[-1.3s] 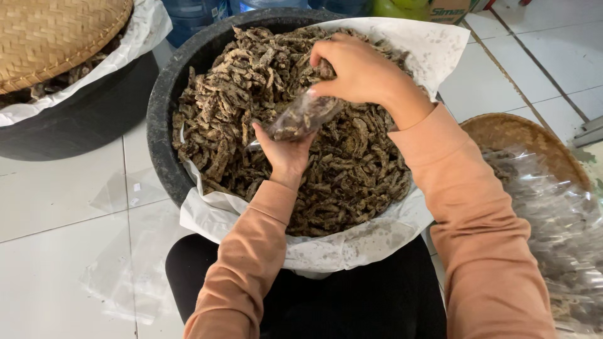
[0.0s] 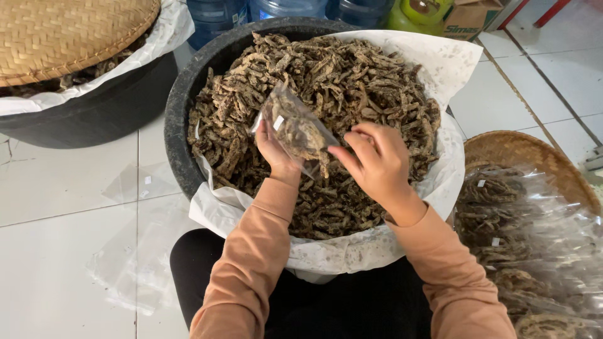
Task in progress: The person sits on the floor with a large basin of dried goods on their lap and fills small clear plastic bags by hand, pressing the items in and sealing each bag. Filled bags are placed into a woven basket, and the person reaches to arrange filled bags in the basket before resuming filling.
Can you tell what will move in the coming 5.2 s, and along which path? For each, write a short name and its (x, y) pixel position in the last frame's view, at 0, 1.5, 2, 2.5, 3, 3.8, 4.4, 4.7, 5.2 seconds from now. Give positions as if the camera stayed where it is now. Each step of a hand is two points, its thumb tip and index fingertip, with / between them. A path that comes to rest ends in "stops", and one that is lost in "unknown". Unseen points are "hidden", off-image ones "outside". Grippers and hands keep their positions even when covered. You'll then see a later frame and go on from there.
clear plastic bag of dried goods: (297, 130) (336, 138) (416, 130) (592, 224) (546, 210) hidden hidden hidden hidden
clear plastic bag with white label: hidden hidden hidden hidden hidden hidden (193, 273) (385, 140) (396, 164)
left hand: (259, 120)/(278, 102) (314, 137)/(325, 130) (420, 145)/(418, 141) (578, 209)/(569, 171) unknown
right hand: (333, 150)/(349, 139) (371, 152)/(379, 147) (435, 165)/(445, 151) outside (552, 251)/(537, 225) (519, 191)/(536, 171) (464, 203)/(476, 179) (473, 131)/(472, 108) (414, 131)/(433, 110)

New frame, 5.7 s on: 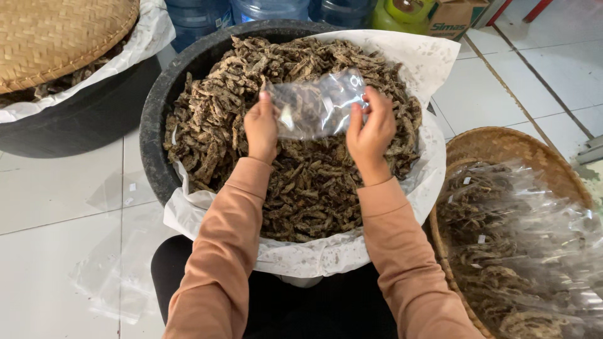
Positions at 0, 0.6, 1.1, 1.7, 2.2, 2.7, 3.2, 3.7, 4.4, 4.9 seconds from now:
clear plastic bag with white label: (316, 105) (303, 82) (295, 127) (311, 120) (319, 118) (311, 115) (316, 122) (298, 101) (310, 108) (328, 120)
handful of dried brown strips: hidden hidden hidden hidden (402, 140) (405, 125) (347, 105) hidden hidden hidden
handful of dried brown strips: hidden hidden hidden hidden hidden hidden hidden hidden (378, 128) (403, 54)
left hand: (270, 97)/(280, 106) (322, 124)/(324, 99) (298, 105)/(283, 94) (267, 100)/(284, 105) (271, 107)/(297, 112) (263, 112)/(282, 121) (273, 118)/(293, 126) (262, 117)/(286, 113) (261, 119)/(288, 117) (279, 127)/(304, 130)
right hand: (349, 103)/(360, 90) (326, 110)/(327, 81) (291, 128)/(286, 98) (369, 142)/(419, 124) (385, 163)/(403, 133) (397, 138)/(395, 115) (359, 117)/(340, 97) (332, 105)/(326, 85) (368, 138)/(380, 122) (378, 59)/(411, 46)

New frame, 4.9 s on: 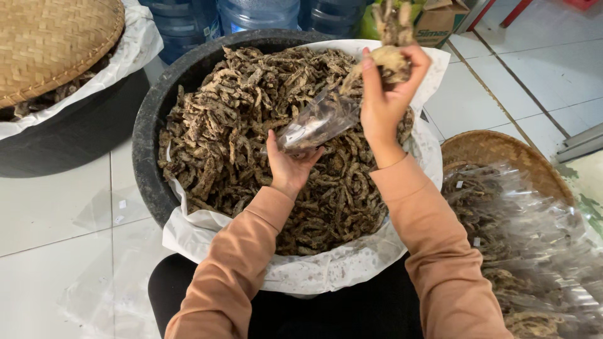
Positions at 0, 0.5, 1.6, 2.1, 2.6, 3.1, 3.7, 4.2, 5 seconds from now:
clear plastic bag with white label: (318, 122) (297, 127) (301, 119) (283, 108) (289, 112) (294, 120) (293, 128) (290, 131) (286, 125)
handful of dried brown strips: (389, 57) (331, 117) (311, 119) hidden hidden hidden hidden hidden hidden
dried tan strip: hidden hidden hidden hidden (355, 90) (298, 123) hidden hidden hidden
left hand: (270, 132)/(294, 134) (257, 134)/(283, 126) (255, 132)/(285, 123) (236, 123)/(268, 110) (238, 126)/(266, 117) (239, 126)/(275, 116) (243, 133)/(276, 118) (245, 117)/(267, 111) (253, 117)/(268, 110)
right hand: (366, 62)/(397, 48) (338, 125)/(338, 104) (329, 127)/(330, 122) (316, 186)/(305, 152) (373, 109)/(379, 102) (322, 133)/(316, 126) (322, 117)/(323, 115) (315, 144)/(314, 139) (303, 173)/(288, 147)

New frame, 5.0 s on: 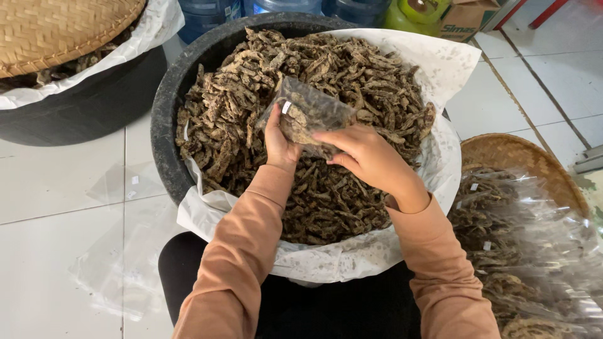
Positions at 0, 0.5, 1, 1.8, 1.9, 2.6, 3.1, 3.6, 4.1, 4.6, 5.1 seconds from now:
clear plastic bag with white label: (311, 113) (308, 115) (311, 118) (293, 107) (295, 108) (305, 109) (300, 114) (301, 113) (297, 113) (304, 110) (283, 102)
small clump of dried strips: hidden hidden hidden (354, 120) (360, 114) (339, 108) (336, 119) hidden hidden hidden hidden
left hand: (275, 102)/(291, 96) (276, 102)/(292, 95) (280, 106)/(295, 99) (253, 108)/(268, 96) (255, 108)/(269, 96) (272, 106)/(290, 96) (257, 112)/(277, 99) (274, 107)/(293, 99) (277, 104)/(296, 98) (275, 103)/(294, 95) (248, 101)/(268, 91)
right hand: (328, 163)/(316, 135) (344, 122)/(348, 115) (330, 119)/(329, 115) (367, 127)/(381, 114) (376, 118)/(403, 110) (332, 124)/(347, 119) (351, 122)/(358, 118) (331, 140)/(325, 120) (331, 155)/(318, 145) (341, 127)/(339, 115) (325, 167)/(320, 157)

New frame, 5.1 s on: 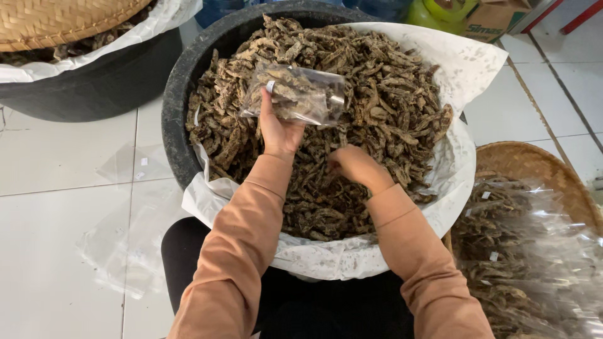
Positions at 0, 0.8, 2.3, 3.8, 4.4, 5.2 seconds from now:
clear plastic bag with white label: (297, 94) (311, 104) (324, 109) (589, 189) (523, 267) hidden
woven tray of filled bags: (532, 266) (532, 266) (532, 266) (532, 266) (532, 266) (560, 295)
left hand: (261, 90)/(282, 82) (296, 90)/(313, 88) (308, 101)/(328, 95) (352, 138)/(351, 114) (463, 295)/(456, 233) (493, 200)/(493, 192)
right hand: (334, 164)/(330, 153) (334, 140)/(328, 134) (353, 129)/(347, 112) (590, 220)/(597, 180) (530, 291)/(491, 256) outside

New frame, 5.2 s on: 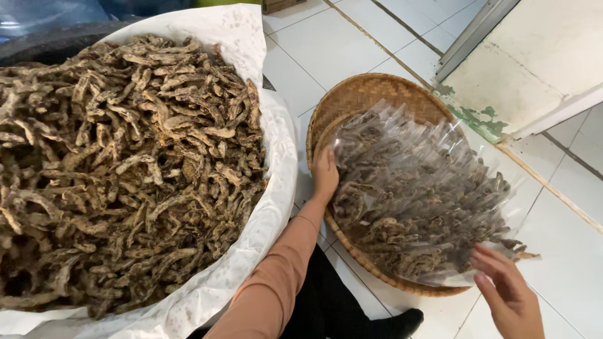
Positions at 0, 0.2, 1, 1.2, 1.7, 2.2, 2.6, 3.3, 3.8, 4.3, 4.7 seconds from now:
woven tray of filled bags: (419, 202) (417, 203) (424, 204) (422, 207) (415, 200) (408, 200) (409, 201) (416, 215) (457, 213) (405, 132) (357, 76)
left hand: (337, 147)/(337, 139) (355, 151)/(346, 134) (335, 146)/(326, 134) (334, 101)/(329, 97) (326, 108)/(320, 107) (344, 133)/(325, 137) (342, 130)/(325, 143) (342, 142)/(332, 156) (358, 146)/(349, 154) (322, 55)/(310, 71) (272, 22)/(263, 39)
right hand: (477, 278)/(476, 256) (484, 307)/(487, 290) (464, 260)/(460, 259) (463, 256)/(466, 256) (473, 254)/(476, 255) (459, 260)/(455, 262) (489, 255)/(479, 245) (487, 260)/(486, 253) (520, 262)/(522, 259) (498, 162)/(496, 159) (444, 79)/(444, 74)

